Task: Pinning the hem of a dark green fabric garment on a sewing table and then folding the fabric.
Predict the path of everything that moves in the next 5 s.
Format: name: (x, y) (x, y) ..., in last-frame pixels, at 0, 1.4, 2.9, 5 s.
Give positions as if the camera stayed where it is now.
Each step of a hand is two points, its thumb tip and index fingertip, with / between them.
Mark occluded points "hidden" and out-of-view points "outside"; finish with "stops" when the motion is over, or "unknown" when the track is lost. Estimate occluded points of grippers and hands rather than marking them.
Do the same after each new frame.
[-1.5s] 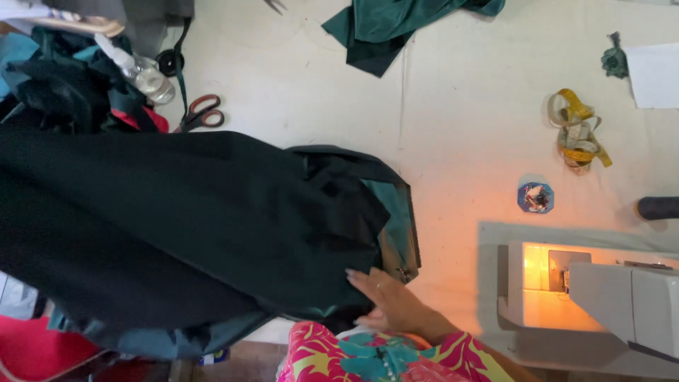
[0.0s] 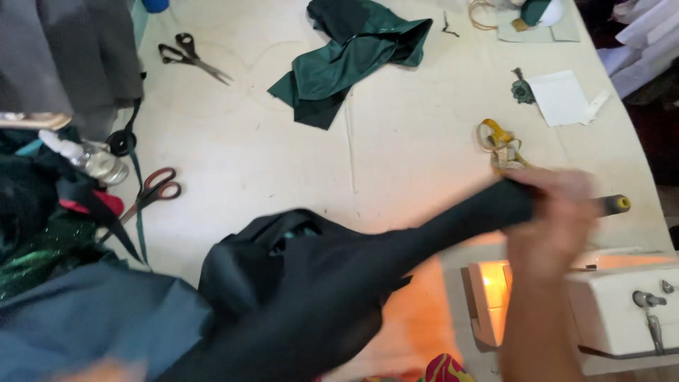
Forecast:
large dark green fabric garment: (281, 302) (265, 263) (285, 246) (312, 7)
right hand: (547, 193)/(515, 178) (386, 227)/(398, 226) (316, 181)/(328, 176) outside/(674, 87)

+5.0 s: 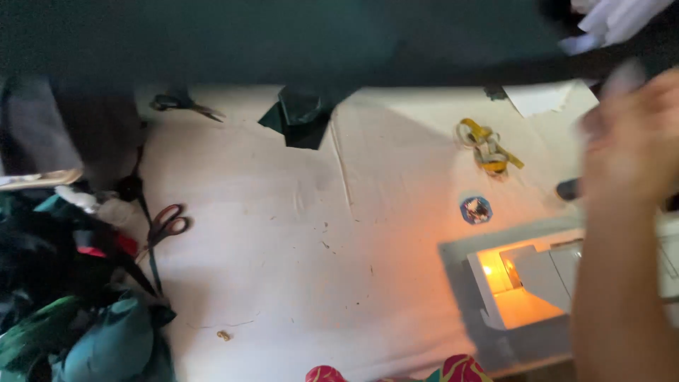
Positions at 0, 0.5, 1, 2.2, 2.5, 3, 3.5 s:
large dark green fabric garment: (286, 40) (258, 176) (277, 202) (296, 208) (292, 209) (291, 215) (289, 215)
right hand: (623, 78)/(610, 63) (418, 262)/(422, 262) (419, 307)/(414, 303) (410, 222)/(422, 217) (408, 216)/(417, 214) (404, 223)/(409, 222) (408, 226)/(417, 224)

